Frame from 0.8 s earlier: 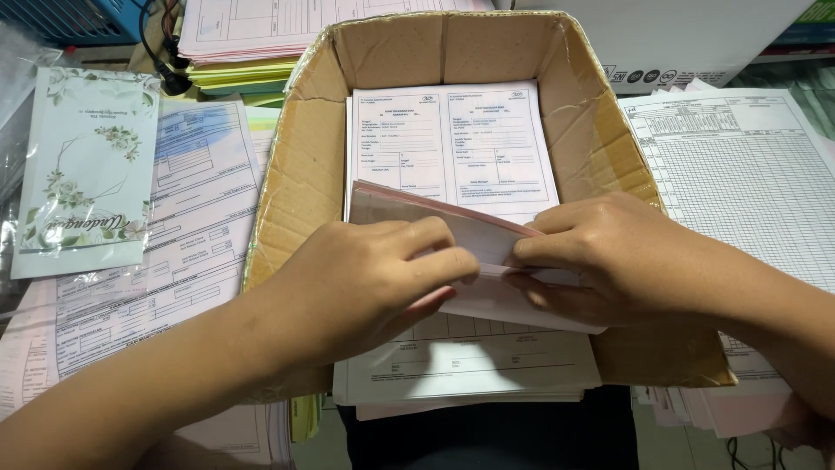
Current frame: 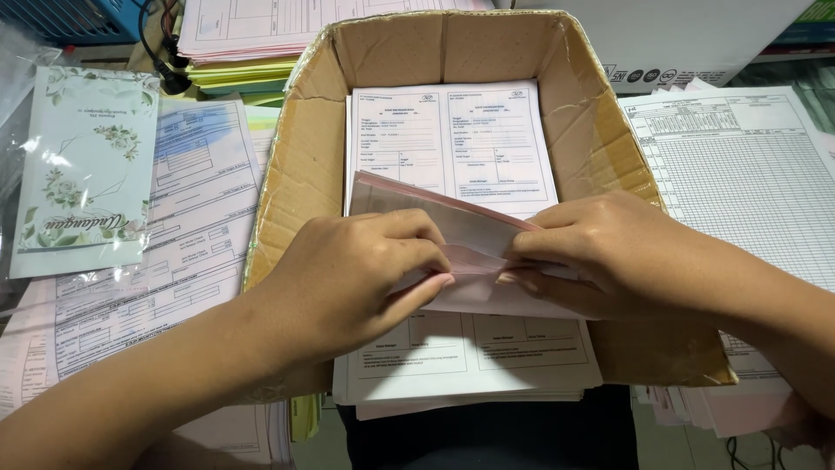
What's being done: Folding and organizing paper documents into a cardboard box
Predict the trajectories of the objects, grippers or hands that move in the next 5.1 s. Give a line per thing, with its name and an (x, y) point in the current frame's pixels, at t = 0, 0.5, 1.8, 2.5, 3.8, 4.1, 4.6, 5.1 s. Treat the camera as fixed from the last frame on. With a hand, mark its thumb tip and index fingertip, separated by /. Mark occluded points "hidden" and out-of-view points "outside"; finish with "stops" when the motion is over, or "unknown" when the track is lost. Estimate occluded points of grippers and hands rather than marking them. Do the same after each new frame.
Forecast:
bunch of pink and white paper forms: (472, 251) (471, 252) (502, 252) (468, 256) (476, 258) (477, 258) (472, 255) (457, 242)
left hand: (448, 279)/(441, 276) (432, 283)/(433, 276) (472, 275)/(482, 251) (445, 280)/(444, 281) (447, 295)/(473, 261) (449, 287)/(438, 287) (446, 279)/(435, 279) (476, 386)/(441, 350)
right hand: (513, 277)/(514, 271) (510, 282)/(512, 278) (521, 273)/(493, 221) (511, 313)/(498, 276) (505, 288)/(548, 277) (520, 290)/(502, 266) (524, 290)/(488, 291) (514, 286)/(513, 275)

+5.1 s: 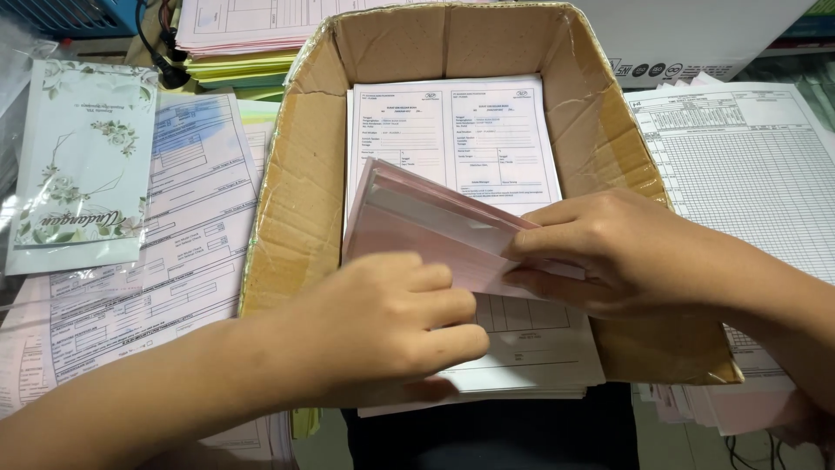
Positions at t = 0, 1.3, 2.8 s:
bunch of pink and white paper forms: (459, 238) (474, 250) (465, 227)
left hand: (480, 383)/(444, 346) (455, 270)/(455, 264) (475, 307)/(483, 316)

